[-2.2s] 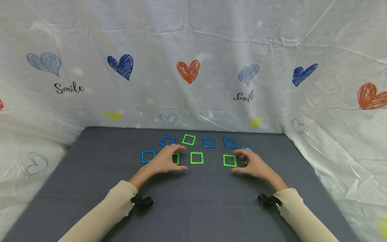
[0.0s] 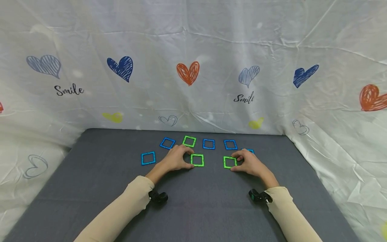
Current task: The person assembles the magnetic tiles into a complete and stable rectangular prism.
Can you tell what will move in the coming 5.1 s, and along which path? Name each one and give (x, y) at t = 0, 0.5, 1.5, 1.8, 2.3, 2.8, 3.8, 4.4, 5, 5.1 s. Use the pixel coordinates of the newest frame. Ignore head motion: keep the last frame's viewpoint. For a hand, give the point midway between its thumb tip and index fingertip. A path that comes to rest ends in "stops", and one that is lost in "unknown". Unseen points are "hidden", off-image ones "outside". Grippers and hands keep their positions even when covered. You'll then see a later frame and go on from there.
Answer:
green square magnetic tile: (230, 162) (230, 162) (231, 160) (230, 160) (225, 162) (217, 161) stops
right hand: (230, 164) (230, 163) (230, 162) (230, 162) (225, 163) (217, 163) (213, 163) stops

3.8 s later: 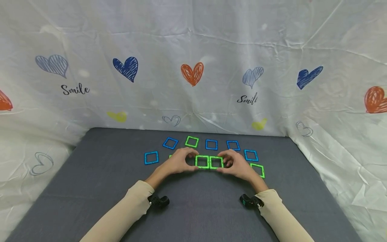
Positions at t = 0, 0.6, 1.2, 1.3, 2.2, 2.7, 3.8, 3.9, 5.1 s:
left hand: (198, 161) (200, 161) (200, 161) (200, 161) (197, 162) (175, 165) (169, 162) stops

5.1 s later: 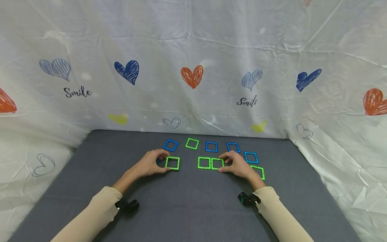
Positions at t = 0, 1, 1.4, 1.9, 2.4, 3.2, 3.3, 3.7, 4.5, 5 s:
green square magnetic tile: (172, 163) (177, 161) (183, 161) (186, 160) (188, 160) (193, 160) (193, 160) (195, 160) (196, 159) (197, 158)
left hand: (168, 163) (173, 159) (179, 159) (183, 158) (185, 158) (191, 158) (191, 158) (194, 157) (196, 155) (197, 155)

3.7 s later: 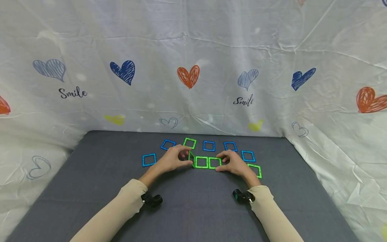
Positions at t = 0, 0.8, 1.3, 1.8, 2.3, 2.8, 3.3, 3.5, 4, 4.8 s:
green square magnetic tile: (255, 171) (255, 171) (255, 171) (255, 171) (255, 171) (255, 171) (255, 171) (255, 171) (254, 171) (248, 164)
right hand: (214, 164) (215, 163) (227, 161) (241, 163) (250, 168) (256, 176) (257, 177) (256, 177) (256, 179) (252, 170)

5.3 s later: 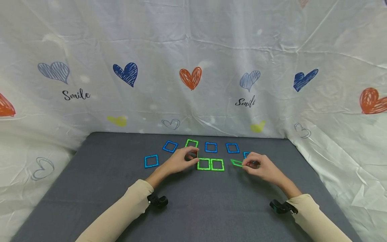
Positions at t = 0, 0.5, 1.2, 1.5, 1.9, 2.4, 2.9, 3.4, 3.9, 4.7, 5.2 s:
green square magnetic tile: (238, 164) (229, 164) (219, 167) (216, 168) (212, 169) (208, 169) (210, 169) (208, 169) (204, 169) stops
right hand: (242, 168) (233, 167) (223, 167) (220, 167) (216, 166) (212, 166) (213, 166) (211, 166) (208, 166) stops

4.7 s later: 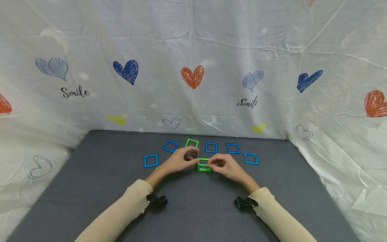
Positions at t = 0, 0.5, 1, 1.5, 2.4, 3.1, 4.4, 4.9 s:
right hand: (207, 166) (207, 166) (209, 166) (218, 165) (237, 166) (255, 168) (254, 163) (251, 162)

